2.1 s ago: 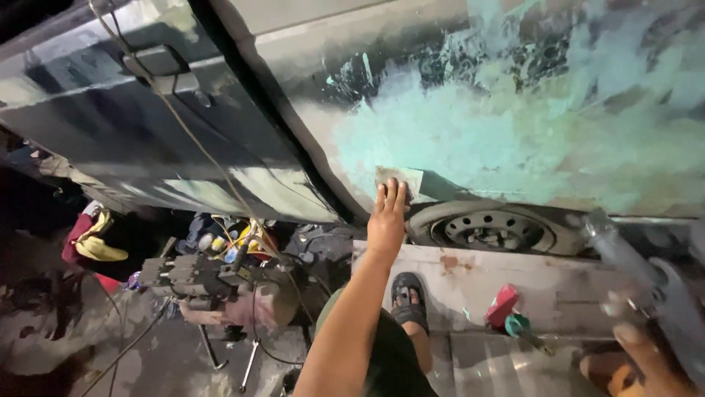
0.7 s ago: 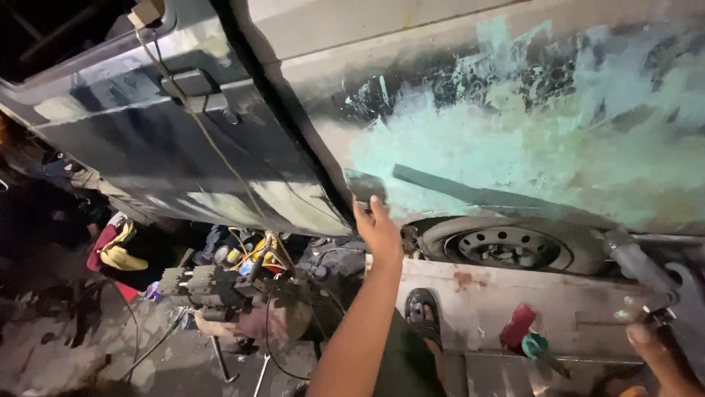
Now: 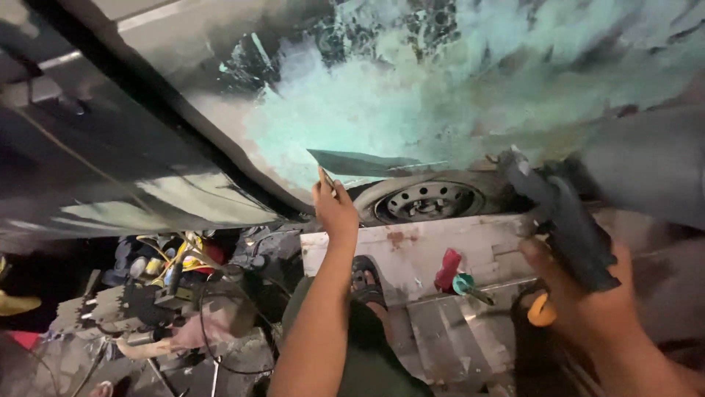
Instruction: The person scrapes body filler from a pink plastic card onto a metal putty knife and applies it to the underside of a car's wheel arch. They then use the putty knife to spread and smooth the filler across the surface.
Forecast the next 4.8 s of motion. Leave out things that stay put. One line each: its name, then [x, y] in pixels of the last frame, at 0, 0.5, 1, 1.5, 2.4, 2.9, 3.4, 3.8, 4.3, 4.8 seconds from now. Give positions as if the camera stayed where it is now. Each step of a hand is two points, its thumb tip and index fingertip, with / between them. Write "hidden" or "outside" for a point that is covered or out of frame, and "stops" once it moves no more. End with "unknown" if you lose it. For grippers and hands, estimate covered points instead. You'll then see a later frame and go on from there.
metal putty knife: [326, 176] [346, 187] [352, 169] [374, 128] [462, 114] [514, 88] [591, 122] [595, 115] [653, 109] [636, 123]
gray spray gun with cup and orange hose: [567, 215] [583, 166] [636, 197] [680, 212] outside outside outside outside outside outside
left hand: [335, 182]/[324, 175] [346, 191]/[330, 196] [352, 168]/[335, 169] [378, 141]/[344, 143] [460, 120]/[438, 118] [510, 75]/[487, 87] [602, 116]/[572, 112] [584, 109]/[567, 116] [639, 119]/[624, 116] [640, 122]/[589, 128]
right hand: [530, 244]/[547, 243] [537, 197]/[550, 193] [585, 232]/[596, 217] [630, 233]/[657, 206] outside [701, 189]/outside outside outside outside outside

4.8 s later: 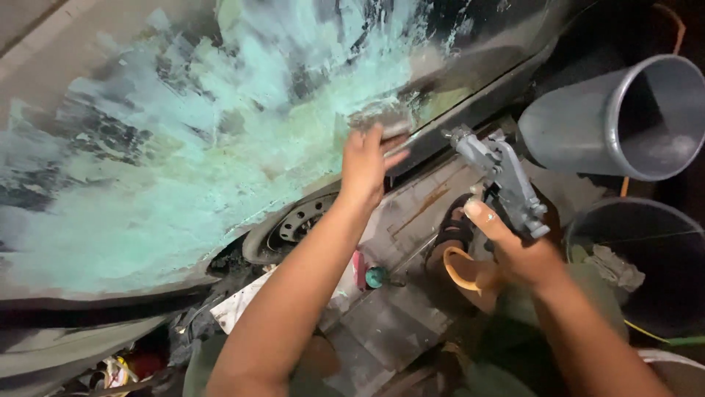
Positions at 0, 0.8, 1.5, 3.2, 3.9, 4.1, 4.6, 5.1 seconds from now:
metal putty knife: [381, 119] [305, 158] [303, 85] hidden [295, 204] [312, 226] [293, 194] [236, 170]
gray spray gun with cup and orange hose: [509, 176] [485, 196] [490, 198] [475, 230] [486, 223] [478, 223] [451, 236] [458, 234]
left hand: [374, 124]/[358, 132] [300, 175]/[297, 177] [321, 108]/[335, 83] [312, 105]/[326, 111] [276, 186]/[269, 186] [293, 235]/[294, 233] [281, 204]/[282, 211] [245, 194]/[235, 192]
right hand: [458, 203]/[467, 197] [445, 228]/[454, 219] [462, 230]/[462, 222] [449, 258]/[462, 219] [441, 240]/[451, 230] [435, 237]/[446, 225] [421, 252]/[436, 222] [435, 260]/[448, 223]

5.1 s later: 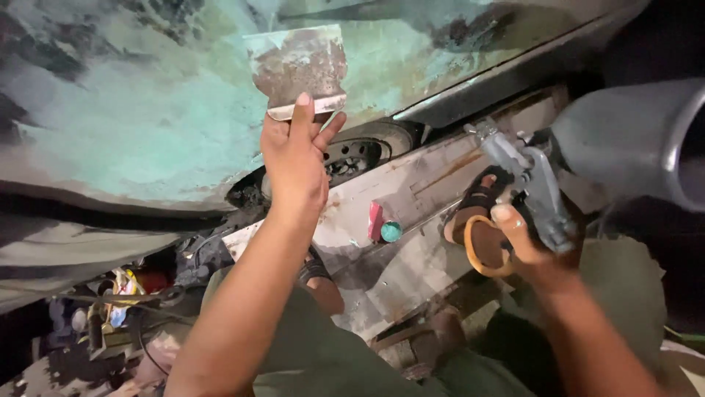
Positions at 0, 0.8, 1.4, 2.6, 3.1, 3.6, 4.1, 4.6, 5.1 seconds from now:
metal putty knife: [296, 71] [370, 98] [326, 120] [348, 133] [390, 75] [418, 26] [362, 19] [280, 128] [269, 115]
gray spray gun with cup and orange hose: [536, 181] [517, 183] [489, 194] [671, 91] [699, 116] [674, 169] [612, 186] [561, 121] [539, 95]
left hand: [304, 98]/[288, 100] [357, 117]/[366, 92] [321, 130]/[328, 130] [339, 147]/[343, 150] [403, 81]/[415, 89] [421, 47]/[426, 50] [350, 18]/[354, 21] [280, 132]/[285, 129] [273, 127]/[279, 128]
right hand: [502, 206]/[526, 168] [480, 209]/[488, 194] [455, 220]/[475, 181] [601, 115]/[621, 111] [629, 150]/outside [611, 198]/[631, 164] [567, 211]/[597, 171] [514, 159]/[529, 118] [491, 131]/[513, 99]

